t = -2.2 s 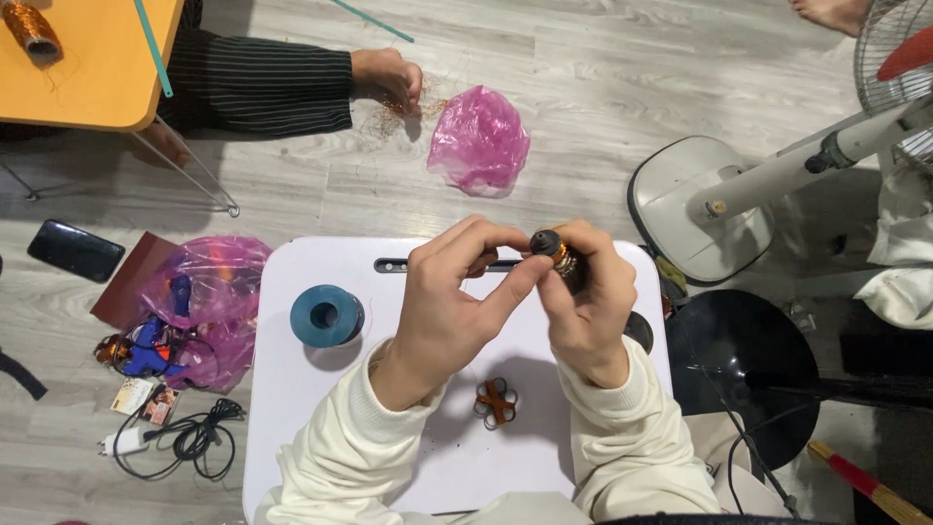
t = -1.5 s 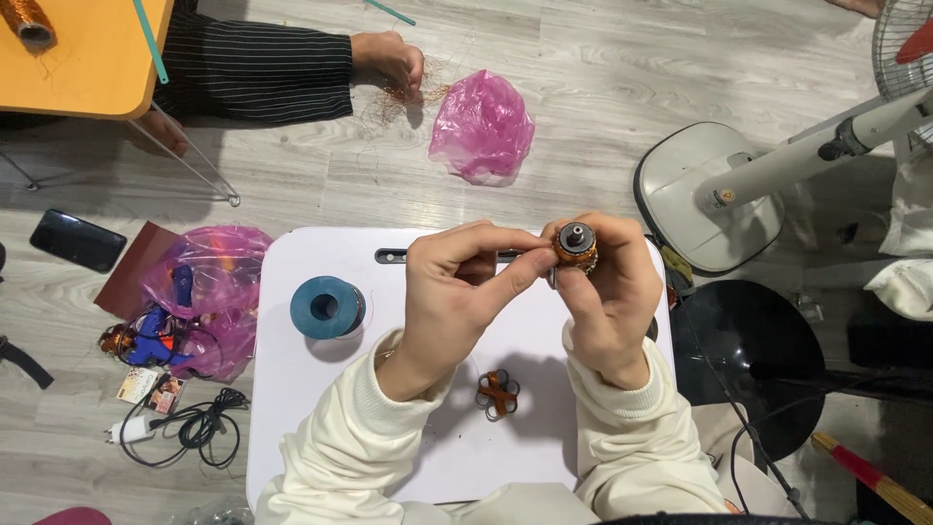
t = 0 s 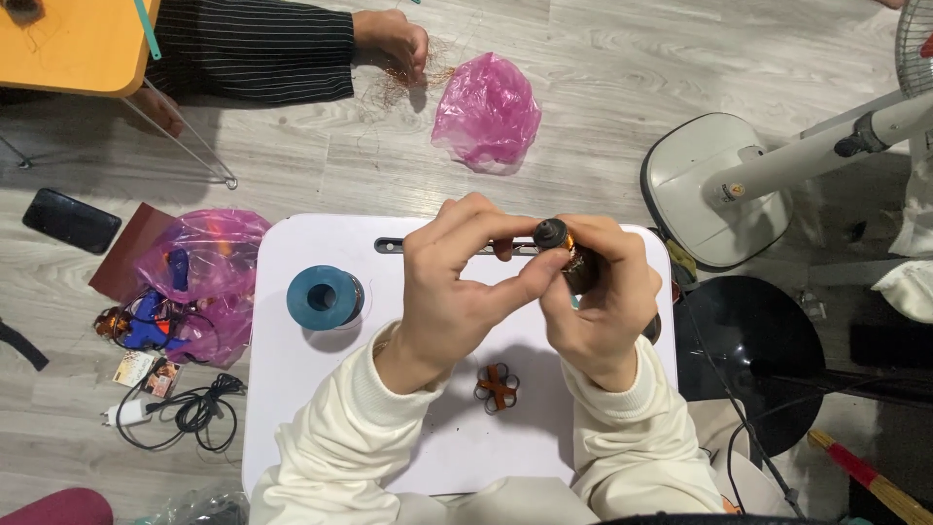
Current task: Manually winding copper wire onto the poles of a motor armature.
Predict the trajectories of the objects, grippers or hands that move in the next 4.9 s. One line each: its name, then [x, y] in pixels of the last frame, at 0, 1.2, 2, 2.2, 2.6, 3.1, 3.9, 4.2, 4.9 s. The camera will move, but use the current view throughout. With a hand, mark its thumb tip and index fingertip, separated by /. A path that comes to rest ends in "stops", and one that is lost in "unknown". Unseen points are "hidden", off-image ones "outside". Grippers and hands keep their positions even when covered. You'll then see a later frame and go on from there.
motor armature with copper windings: [564, 249] [583, 237] [578, 240] [575, 242] [564, 246] [558, 245] [566, 252] [578, 251] [583, 251]
left hand: [561, 266]/[546, 234] [562, 278]/[556, 259] [561, 254]/[557, 231] [554, 251]/[556, 230] [556, 249]/[561, 231] [555, 246]/[556, 230] [559, 259]/[549, 223] [549, 261]/[547, 245] [551, 263]/[547, 253]
right hand: [547, 260]/[566, 231] [606, 236]/[605, 229] [596, 256]/[599, 236] [586, 261]/[596, 241] [573, 268]/[590, 240] [554, 280]/[583, 229] [543, 266]/[580, 250] [546, 265]/[591, 246] [555, 284]/[611, 247]

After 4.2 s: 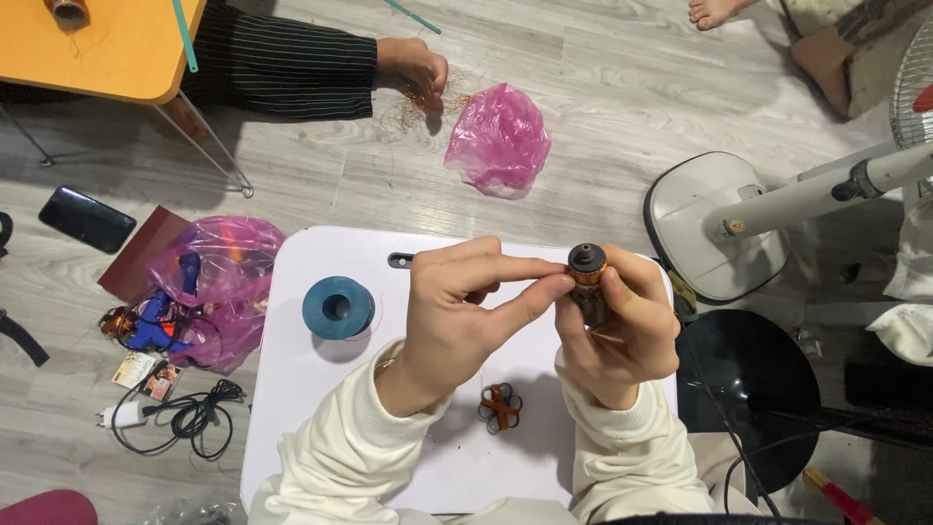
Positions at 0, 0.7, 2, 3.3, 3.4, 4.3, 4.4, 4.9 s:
motor armature with copper windings: [588, 277] [592, 277] [569, 270] [597, 276] [600, 280] [603, 299] [605, 304] [610, 311]
left hand: [561, 285]/[561, 270] [564, 287]/[561, 278] [558, 280]/[560, 274] [577, 293]/[572, 284] [578, 297]/[575, 288] [585, 327]/[572, 309] stops
right hand: [556, 288]/[601, 273] [564, 307]/[619, 275] [549, 299]/[579, 260] [571, 309]/[606, 257] [574, 313]/[604, 261] [607, 320]/[615, 285] [608, 322]/[610, 290] [624, 330]/[612, 293]

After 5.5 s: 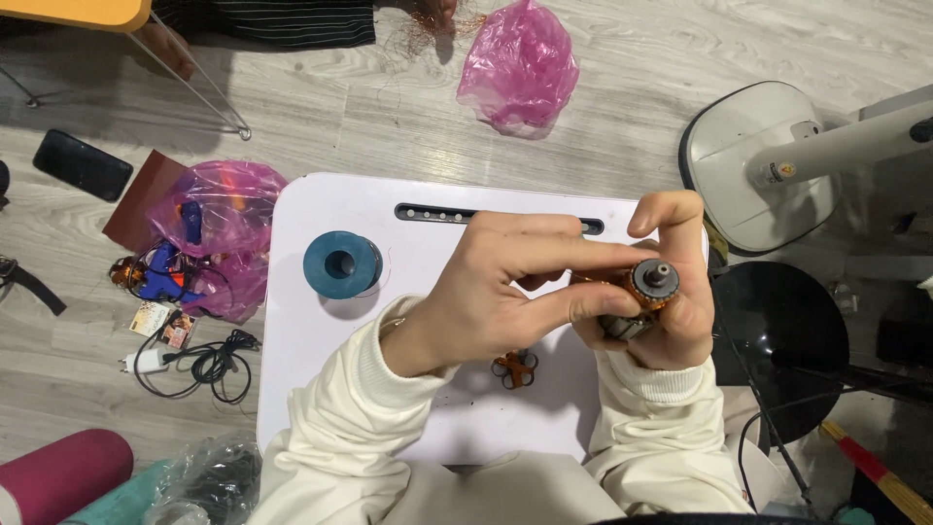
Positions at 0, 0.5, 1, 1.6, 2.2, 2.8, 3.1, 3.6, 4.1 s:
motor armature with copper windings: [650, 286] [641, 266] [651, 275] [654, 288] [659, 298] [665, 303] stops
left hand: [622, 311]/[640, 268] [623, 300]/[630, 247] [621, 306]/[613, 276] [612, 316]/[606, 291] [619, 321]/[612, 299] [625, 329]/[618, 308] stops
right hand: [673, 302]/[647, 232] [656, 288]/[655, 238] [663, 291]/[656, 249] [668, 303]/[656, 263] [665, 325]/[643, 274] [657, 338]/[622, 308] [655, 342]/[622, 314] stops

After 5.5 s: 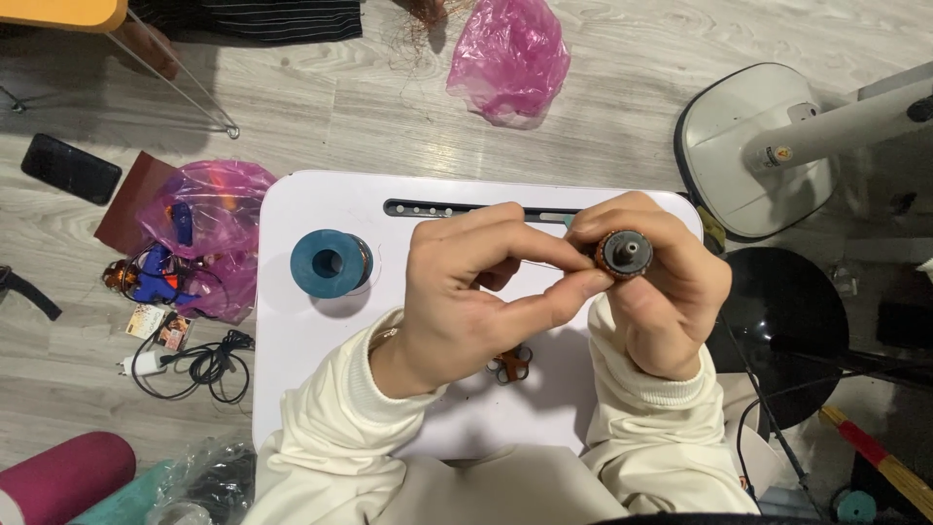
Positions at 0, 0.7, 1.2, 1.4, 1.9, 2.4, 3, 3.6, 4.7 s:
motor armature with copper windings: [624, 255] [631, 272] [634, 278] [635, 283] [631, 287] [636, 289] [629, 299] [631, 301] [657, 264]
left hand: [593, 295]/[578, 272] [598, 305]/[585, 284] [595, 308]/[588, 288] [596, 312]/[589, 292] [592, 316]/[587, 294] [602, 320]/[592, 297] [599, 322]/[619, 256] [597, 317]/[624, 280] [572, 286]/[573, 268]
right hand: [621, 288]/[593, 232] [633, 305]/[597, 269] [650, 309]/[598, 279] [651, 313]/[601, 280] [646, 316]/[600, 288] [658, 303]/[617, 266] [658, 304]/[627, 246] [664, 295]/[593, 243] [654, 287]/[635, 249]

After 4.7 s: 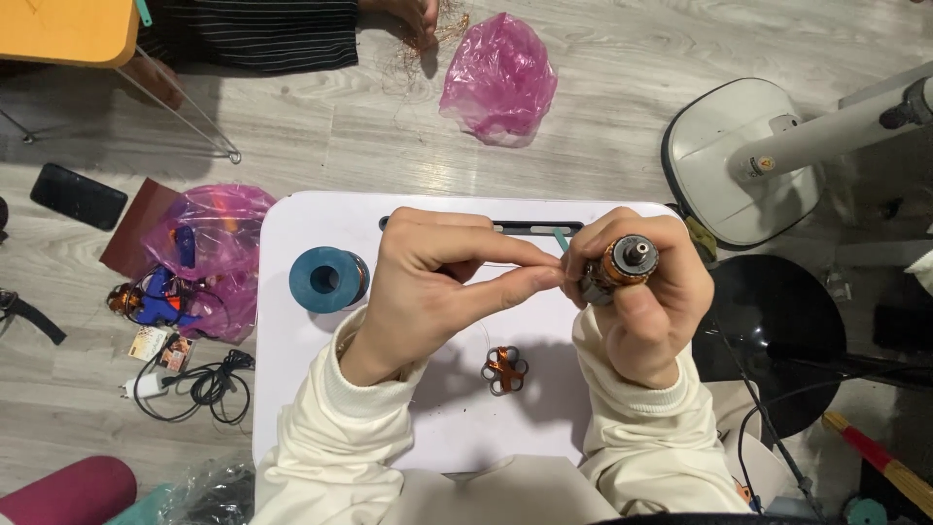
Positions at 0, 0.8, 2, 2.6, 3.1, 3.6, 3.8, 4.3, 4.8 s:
motor armature with copper windings: [625, 262] [618, 268] [634, 277] [628, 287] [632, 290] [629, 297] [629, 300] [621, 304] [605, 299]
left hand: [547, 285]/[545, 268] [532, 271]/[529, 254] [572, 322]/[574, 246] [596, 321]/[586, 303] [596, 311]/[589, 304] [598, 311]/[589, 312] [595, 317]/[586, 318] [594, 334]/[580, 314] [582, 331]/[585, 264]
right hand: [623, 284]/[605, 250] [629, 289]/[598, 253] [648, 303]/[620, 268] [632, 310]/[610, 275] [625, 306]/[616, 270] [625, 318]/[621, 276] [624, 321]/[620, 276] [625, 324]/[601, 296] [626, 317]/[586, 290]

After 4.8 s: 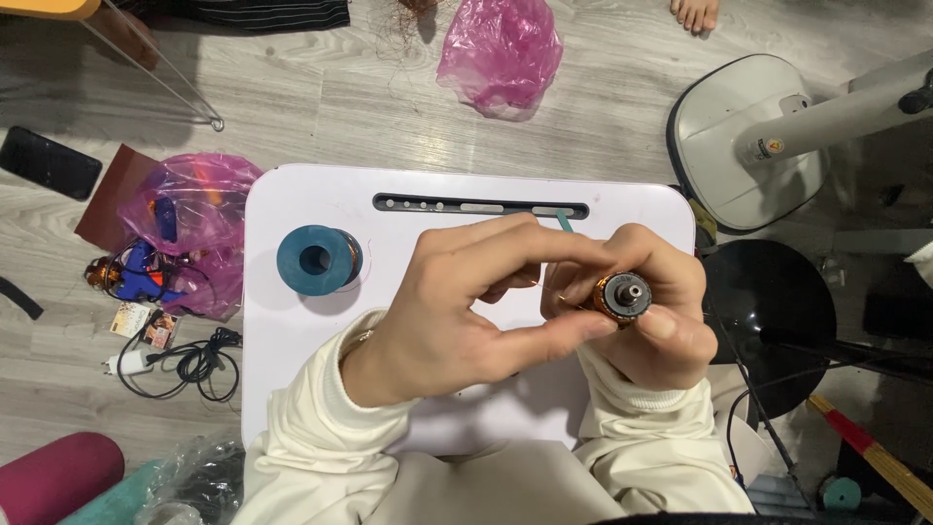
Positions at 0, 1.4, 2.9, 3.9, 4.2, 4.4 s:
left hand: [596, 331]/[605, 260] [578, 333]/[599, 274] [575, 334]/[571, 312] [563, 311]/[557, 294] [549, 291]/[545, 273] [553, 288]/[541, 271]
right hand: [644, 317]/[600, 286] [629, 329]/[592, 290] [639, 333]/[593, 301] [617, 326]/[592, 272] [591, 312]/[613, 269] [590, 315]/[605, 261]

